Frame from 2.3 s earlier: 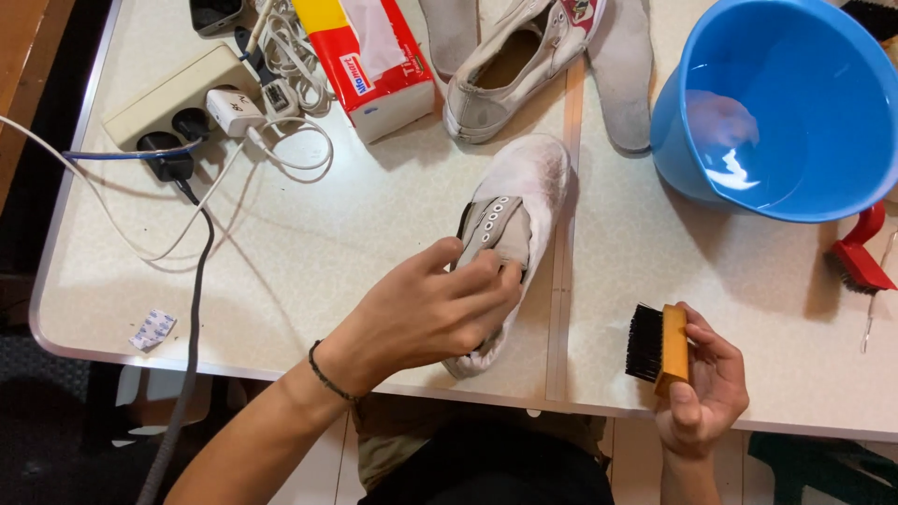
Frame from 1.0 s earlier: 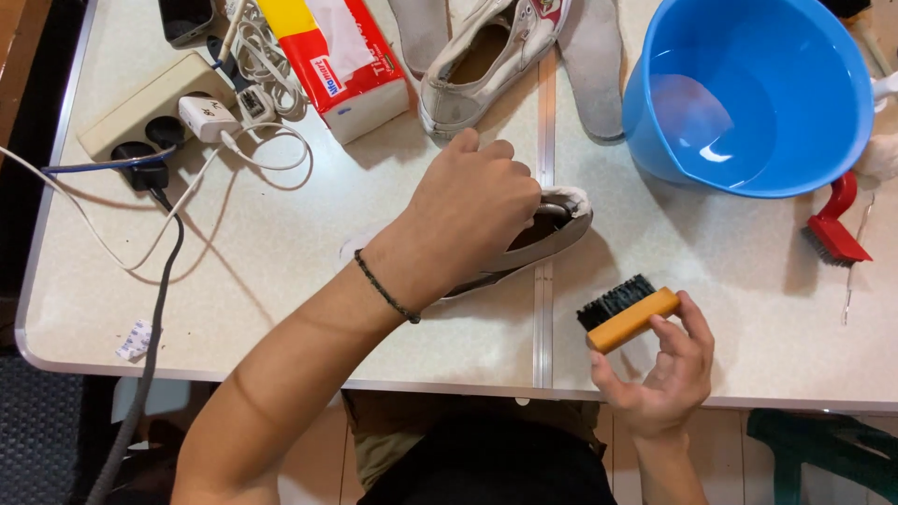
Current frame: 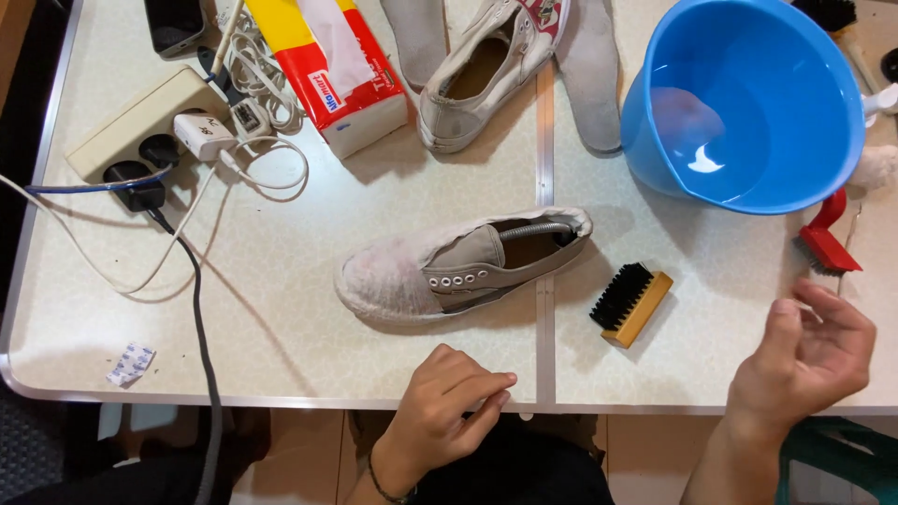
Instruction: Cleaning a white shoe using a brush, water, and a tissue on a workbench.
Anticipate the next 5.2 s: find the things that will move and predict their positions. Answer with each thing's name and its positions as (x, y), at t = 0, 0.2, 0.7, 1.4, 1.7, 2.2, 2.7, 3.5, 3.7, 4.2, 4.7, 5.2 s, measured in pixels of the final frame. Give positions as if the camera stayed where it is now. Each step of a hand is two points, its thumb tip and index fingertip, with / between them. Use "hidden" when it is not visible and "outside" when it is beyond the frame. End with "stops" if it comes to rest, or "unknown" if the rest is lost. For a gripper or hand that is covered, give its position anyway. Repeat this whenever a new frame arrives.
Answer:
white tissue sheet: (337, 49) (337, 49) (327, 41) (436, 207) (497, 416) (496, 359) (498, 360) (441, 383) (439, 381) (482, 366) (488, 344) (499, 325)
left hand: (505, 390)/(512, 382) (488, 376)/(496, 366) (403, 81)/(308, 72) (431, 252)/(429, 238) (445, 386)/(446, 375) (455, 388)/(456, 355) (423, 418)/(387, 383) (415, 412)/(403, 404) (415, 412)/(402, 403) (401, 394)/(396, 385) (403, 365)/(408, 356) (424, 354)/(419, 351)
right hand: (785, 294)/(811, 290) (765, 306)/(779, 298) (695, 334)/(710, 326) (699, 370)/(713, 350) (573, 477)/(628, 312) (590, 304)/(573, 289) (589, 392)/(593, 368) (521, 415)/(526, 340) (526, 389)/(520, 368) (582, 360)/(589, 349) (577, 327)/(585, 311) (605, 303)/(605, 292)

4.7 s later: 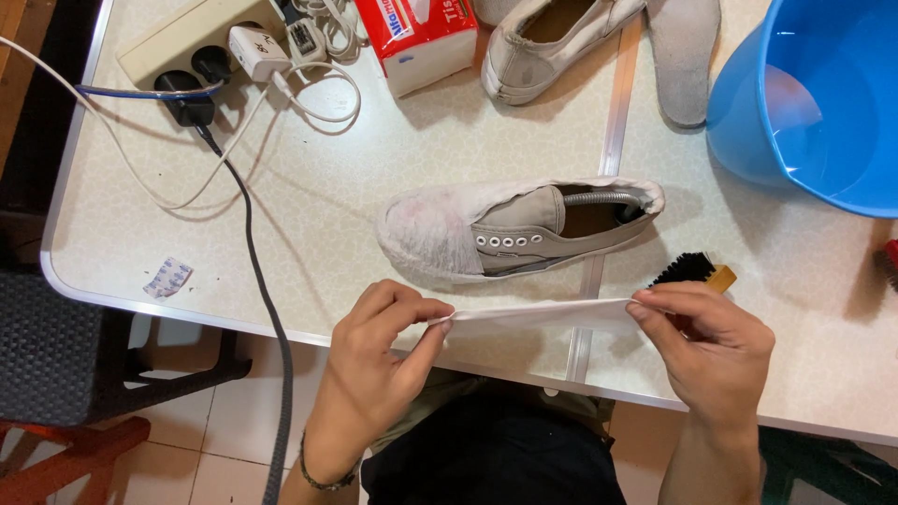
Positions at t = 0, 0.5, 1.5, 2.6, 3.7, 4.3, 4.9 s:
white tissue sheet: (540, 313) (553, 296) (556, 263) (551, 257) stops
left hand: (444, 321)/(451, 313) (466, 314)/(460, 310) (463, 267)/(461, 265) (459, 245)/(459, 243) (455, 236)/(455, 234) stops
right hand: (630, 311)/(642, 295) (665, 290)/(668, 279) (653, 257)/(665, 237) (657, 240)/(659, 229) (668, 234)/(665, 224) (667, 230)/(666, 222) (669, 226)/(666, 216)

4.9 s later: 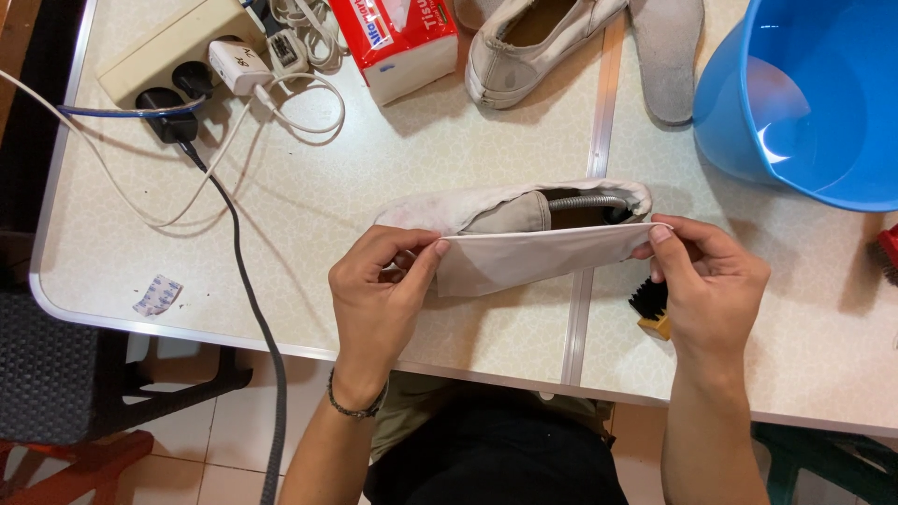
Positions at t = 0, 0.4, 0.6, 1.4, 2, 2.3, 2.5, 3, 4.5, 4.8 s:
left hand: (442, 243)/(442, 240) (445, 248)/(445, 248) (445, 251)/(445, 248) (547, 339)/(548, 302) (510, 285)/(512, 268) (507, 255)/(508, 244) (504, 235)/(499, 232) (504, 256)/(518, 244) (455, 283)/(468, 234) (458, 291)/(458, 230)
right hand: (656, 226)/(653, 216) (663, 225)/(660, 217) (663, 224)/(663, 214) (648, 278)/(662, 278) (550, 267)/(536, 246) (553, 247)/(551, 231) (549, 231)/(552, 233) (537, 243)/(535, 242) (697, 301)/(733, 271) (653, 354)/(780, 253)

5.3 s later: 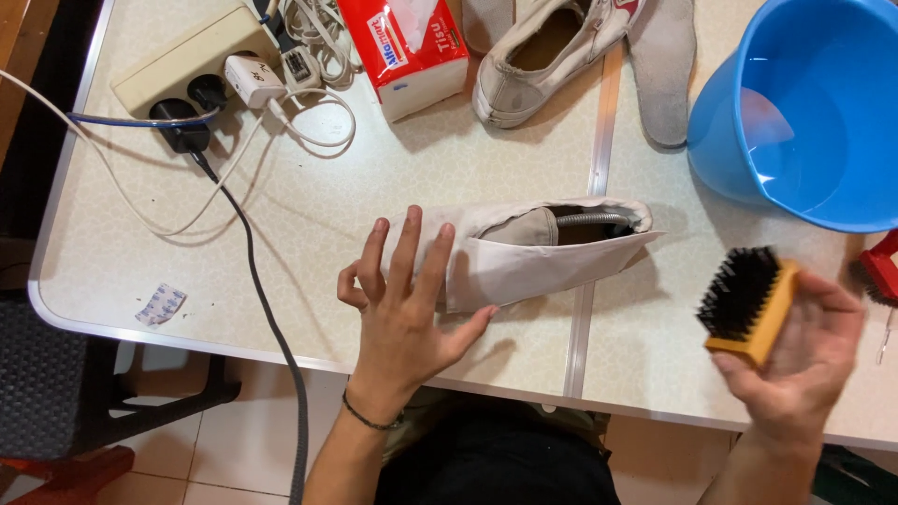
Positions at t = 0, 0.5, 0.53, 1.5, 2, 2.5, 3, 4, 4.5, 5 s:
wooden brush with black bristles: (751, 306) outside outside (811, 114) (870, 105) (886, 173) (480, 313) (444, 301) (429, 306) (501, 317)
left hand: (498, 306)/(450, 230) (516, 319)/(450, 242) (517, 318)/(450, 241) (395, 307)/(376, 288) (358, 285)/(344, 265) (447, 322)/(440, 315) (505, 365)/(501, 353) (433, 330)/(420, 321) (413, 351)/(390, 339) (423, 345)/(412, 344)
right hand: (723, 355)/(806, 280) (868, 130)/outside (858, 118)/outside (753, 106)/(838, 78) (815, 115)/(895, 56) (825, 197)/(896, 188) (477, 372)/(484, 269) (456, 337)/(445, 273) (439, 337)/(416, 287) (464, 343)/(539, 332)

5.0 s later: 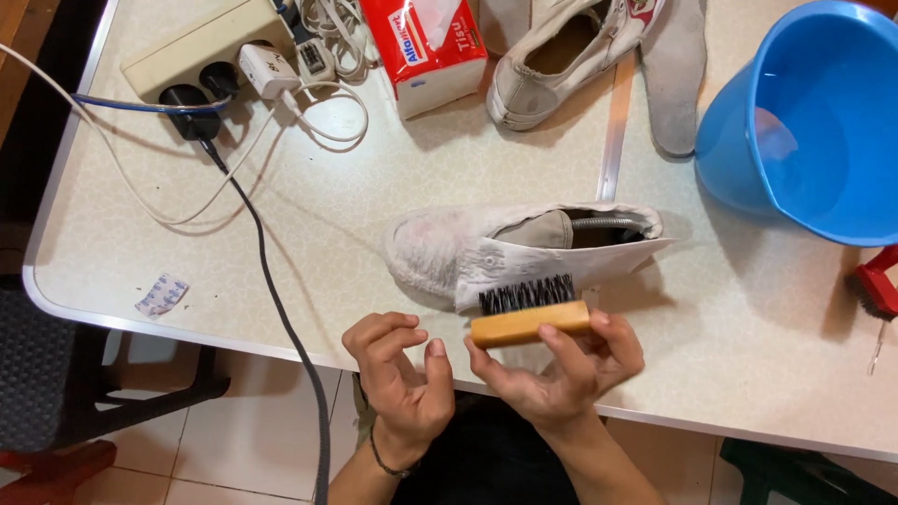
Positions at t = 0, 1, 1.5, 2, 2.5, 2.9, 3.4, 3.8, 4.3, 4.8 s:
white canvas shoe with eyelets and shoe tree: (519, 250) (525, 267) (555, 254) (510, 267) (496, 265) (493, 268) (489, 270) (495, 269) (506, 267) (498, 272)
wooden brush with black bristles: (529, 313) (609, 337) (697, 334) (664, 333) (561, 272) (551, 272) (547, 287) (565, 261) (583, 282) (546, 320)
white tissue sheet: (554, 267) (577, 273) (600, 244) (550, 241) (533, 225) (531, 218) (527, 220) (531, 237) (545, 243) (534, 245)
left hand: (432, 342)/(422, 340) (613, 227)/(580, 207) (579, 168)/(517, 211) (523, 206)/(497, 236) (508, 188)/(480, 217) (508, 188)/(484, 154) (504, 189)/(484, 163) (500, 195)/(490, 169) (496, 208)/(492, 181) (495, 203)/(482, 187)
right hand: (472, 341)/(551, 331) (552, 370)/(674, 362) (763, 389)/(692, 296) (724, 363)/(647, 282) (557, 305)/(606, 251) (550, 299)/(588, 249) (529, 317)/(583, 290) (574, 289)/(594, 257) (586, 315)/(611, 283) (545, 352)/(573, 331)

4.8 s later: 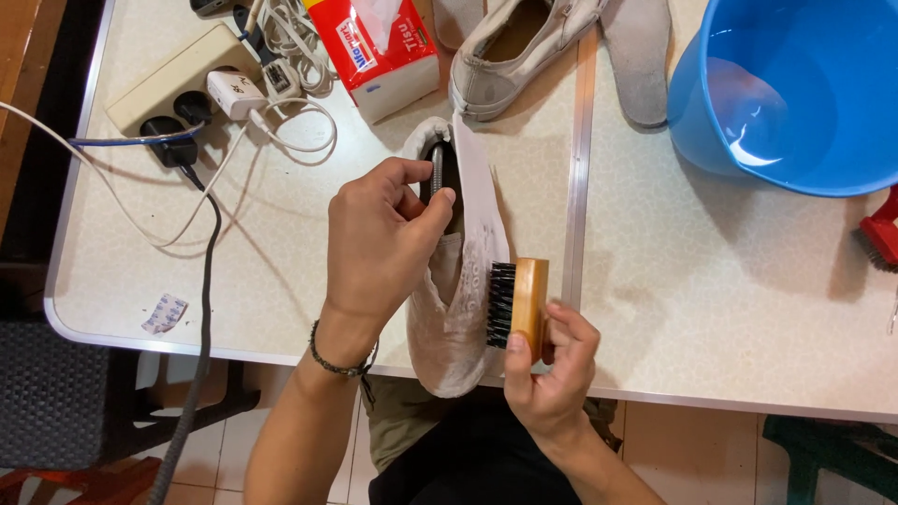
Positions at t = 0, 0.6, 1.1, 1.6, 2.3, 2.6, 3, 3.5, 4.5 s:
wooden brush with black bristles: (518, 306) (543, 303) (534, 298) (514, 280) (509, 234) (512, 222) (518, 204) (519, 184) (549, 164)
left hand: (445, 195)/(436, 181) (440, 195)/(430, 186) (425, 185)/(418, 181) (426, 186)/(419, 169) (426, 185)/(416, 167) (427, 185)/(413, 167) (426, 186)/(413, 168) (429, 188)/(414, 169) (450, 150)/(365, 93)
right hand: (519, 337)/(545, 314) (539, 336)/(567, 315) (526, 324)/(553, 298) (507, 298)/(528, 270) (505, 252)/(528, 224) (503, 246)/(531, 215) (521, 230)/(541, 197) (533, 209)/(546, 183) (568, 191)/(576, 174)

